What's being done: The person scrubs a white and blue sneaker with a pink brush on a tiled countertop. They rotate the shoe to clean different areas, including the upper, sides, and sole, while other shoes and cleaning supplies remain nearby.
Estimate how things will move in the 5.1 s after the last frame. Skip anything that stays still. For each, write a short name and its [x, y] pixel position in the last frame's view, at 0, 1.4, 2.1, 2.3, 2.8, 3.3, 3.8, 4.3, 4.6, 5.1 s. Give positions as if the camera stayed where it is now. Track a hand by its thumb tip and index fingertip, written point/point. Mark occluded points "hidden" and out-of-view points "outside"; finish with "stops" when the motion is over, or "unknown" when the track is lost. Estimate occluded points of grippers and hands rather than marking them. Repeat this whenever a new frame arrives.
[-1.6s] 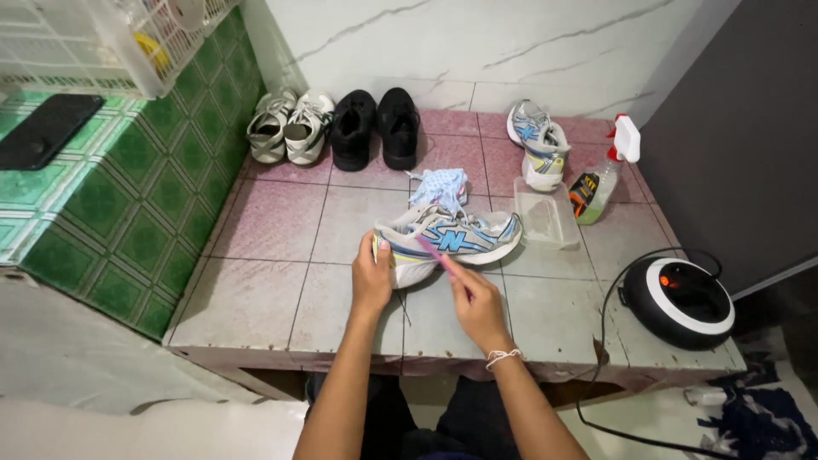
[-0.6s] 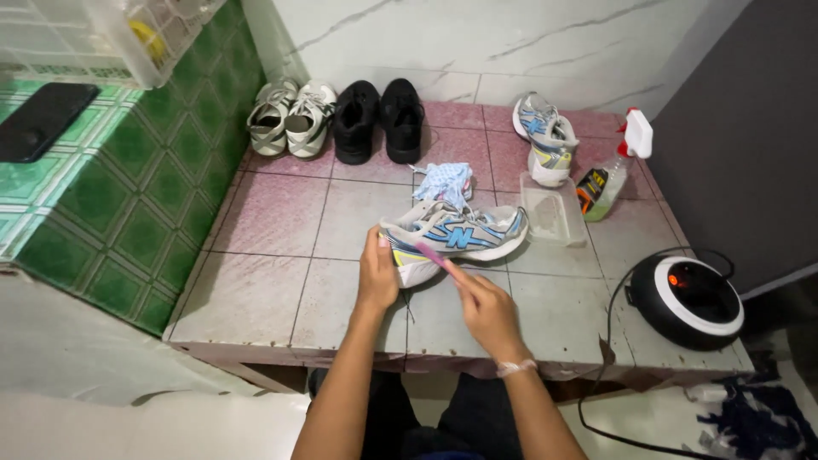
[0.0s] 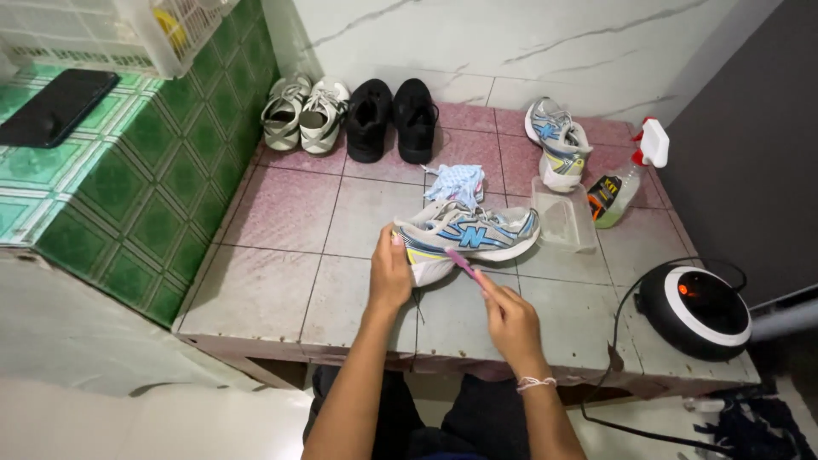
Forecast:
pink brush: [468, 268] [575, 227] [528, 260] [526, 266] [524, 258] [509, 258] [530, 259] [523, 258] [510, 258] [528, 250]
left hand: [395, 239]/[404, 224] [410, 237]/[400, 225] [406, 243]/[393, 225] [426, 258]/[393, 222] [430, 259]/[398, 225] [427, 256]/[396, 225] stops
right hand: [487, 296]/[475, 272] [567, 258]/[569, 227] [535, 292]/[531, 264] [536, 299]/[531, 272] [527, 286]/[522, 257] [521, 290]/[511, 264] [534, 287]/[527, 258] [530, 287]/[520, 256] [522, 291]/[510, 260] [535, 285]/[530, 254]

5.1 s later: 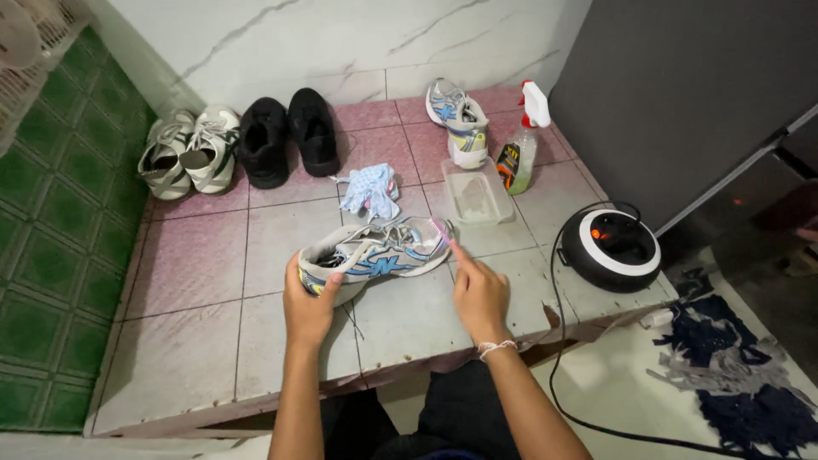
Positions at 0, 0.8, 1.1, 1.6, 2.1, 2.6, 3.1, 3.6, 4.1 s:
pink brush: [447, 239] [428, 253] [448, 242] [440, 251] [435, 265] [444, 260] [445, 261] [438, 263] [431, 270]
left hand: [343, 272]/[306, 248] [344, 275]/[309, 251] [344, 276]/[309, 251] [341, 277]/[309, 252] [338, 277]/[308, 252] [339, 277]/[307, 252] [341, 276]/[310, 250] [334, 286]/[311, 252] [331, 286]/[308, 253]
right hand: [463, 271]/[450, 243] [452, 280]/[437, 252] [460, 274]/[448, 245] [451, 280]/[437, 255] [454, 292]/[441, 268] [459, 287]/[448, 263] [461, 287]/[448, 263] [457, 290]/[442, 267] [450, 296]/[434, 274]

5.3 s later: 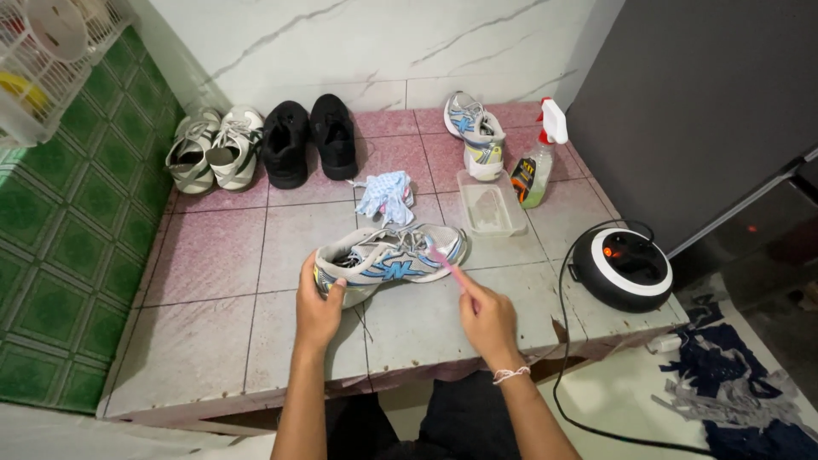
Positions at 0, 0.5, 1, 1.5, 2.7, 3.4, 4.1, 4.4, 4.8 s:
white and blue sneaker: [390, 259] [391, 260] [390, 261] [391, 259] [395, 258] [404, 273] stops
pink brush: [450, 267] [454, 266] [451, 271] [507, 215] [456, 249] [429, 288] [411, 300] [408, 294] [394, 317]
left hand: [345, 282]/[324, 249] [345, 283]/[324, 250] [345, 283]/[322, 250] [344, 282]/[322, 250] [370, 295]/[340, 269] [362, 311]/[348, 276] [359, 313]/[345, 265] [356, 313]/[326, 269] [348, 317]/[327, 270]
right hand: [467, 295]/[453, 269] [471, 293]/[460, 269] [463, 298]/[452, 275] [517, 240]/[508, 220] [464, 277]/[460, 249] [449, 318]/[434, 287] [427, 327]/[415, 296] [424, 322]/[411, 294] [412, 336]/[396, 309]

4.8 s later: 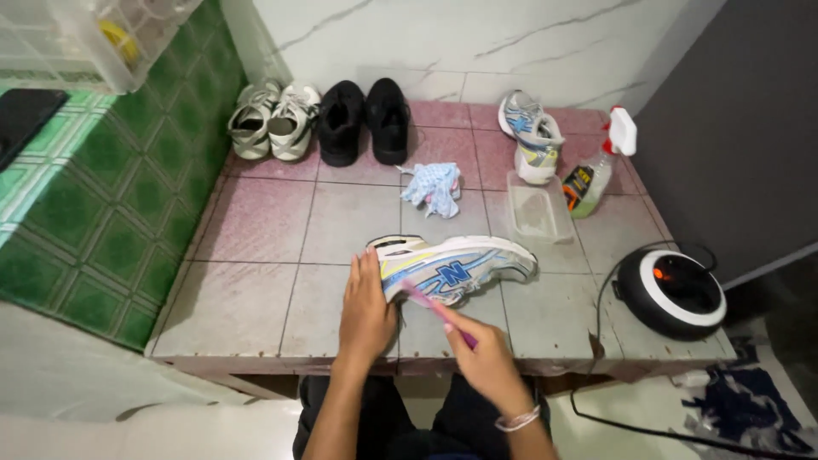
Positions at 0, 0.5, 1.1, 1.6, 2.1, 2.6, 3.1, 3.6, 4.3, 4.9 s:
white and blue sneaker: [450, 270] [449, 275] [448, 271] [449, 272] [450, 264] [437, 240] stops
pink brush: [432, 307] [552, 225] [496, 290] [477, 296] [475, 283] [488, 247] [487, 246] [492, 260] [487, 249] [486, 256]
left hand: [384, 301]/[371, 251] [383, 300]/[370, 250] [387, 300]/[371, 249] [387, 302]/[372, 251] [394, 283]/[407, 237] [382, 265]/[385, 220] [383, 265]/[386, 221] [382, 265]/[387, 223] [386, 263]/[387, 223] [387, 268]/[369, 223]
right hand: [448, 329]/[435, 300] [561, 258]/[552, 228] [514, 313]/[502, 301] [505, 321]/[489, 301] [492, 304]/[480, 288] [499, 275]/[494, 252] [499, 274]/[492, 251] [493, 278]/[484, 258] stops

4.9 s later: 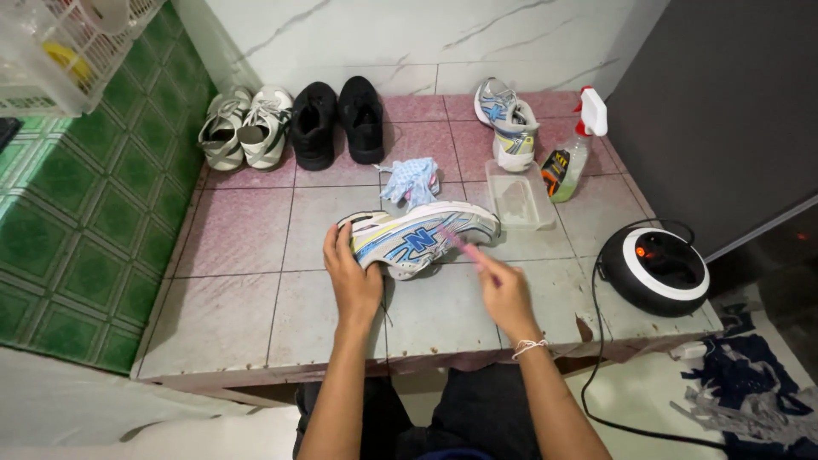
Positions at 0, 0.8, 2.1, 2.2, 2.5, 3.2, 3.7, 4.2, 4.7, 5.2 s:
pink brush: [468, 249] [476, 247] [461, 251] [442, 266] [450, 267] [401, 269] [380, 265] [430, 251] [450, 244] [392, 253]
left hand: [371, 269]/[348, 225] [370, 266]/[348, 223] [370, 267]/[348, 226] [369, 268]/[348, 225] [368, 272]/[347, 222] [367, 279]/[336, 237] stops
right hand: [480, 272]/[468, 253] [486, 270]/[474, 250] [481, 275]/[467, 255] [470, 285]/[453, 267] [470, 289]/[452, 273] [425, 293]/[410, 268] [406, 293]/[387, 266] [441, 284]/[426, 256] [459, 274]/[455, 249] [410, 272]/[393, 256]

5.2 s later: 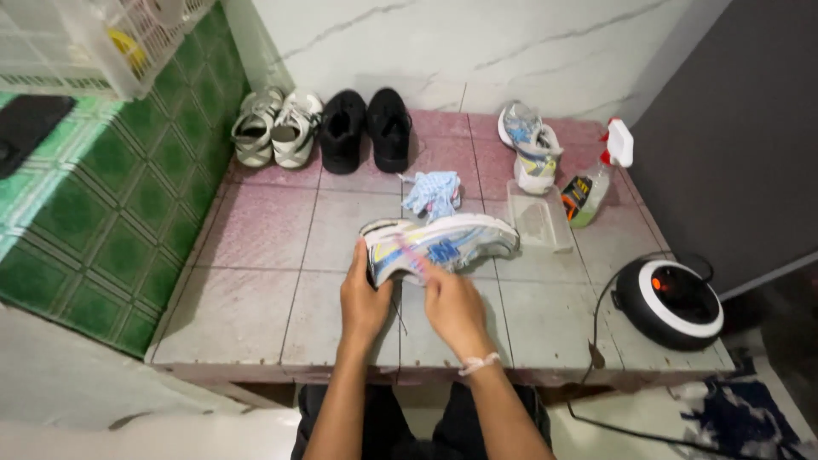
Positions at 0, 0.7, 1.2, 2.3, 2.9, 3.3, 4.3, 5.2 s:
pink brush: [415, 259] [423, 265] [476, 255] [463, 266] [481, 256] [469, 269] [477, 263] [482, 264]
left hand: [387, 283]/[359, 241] [389, 284]/[361, 241] [385, 284]/[362, 240] [384, 284]/[361, 241] [366, 275]/[346, 244] [370, 270]/[350, 240] [372, 281]/[353, 243] [371, 283]/[354, 244]
right hand: [432, 280]/[416, 263] [441, 290]/[424, 269] [488, 284]/[481, 258] [478, 298]/[462, 275] [496, 286]/[486, 261] [478, 297]/[468, 282] [488, 290]/[479, 266] [491, 292]/[484, 267]

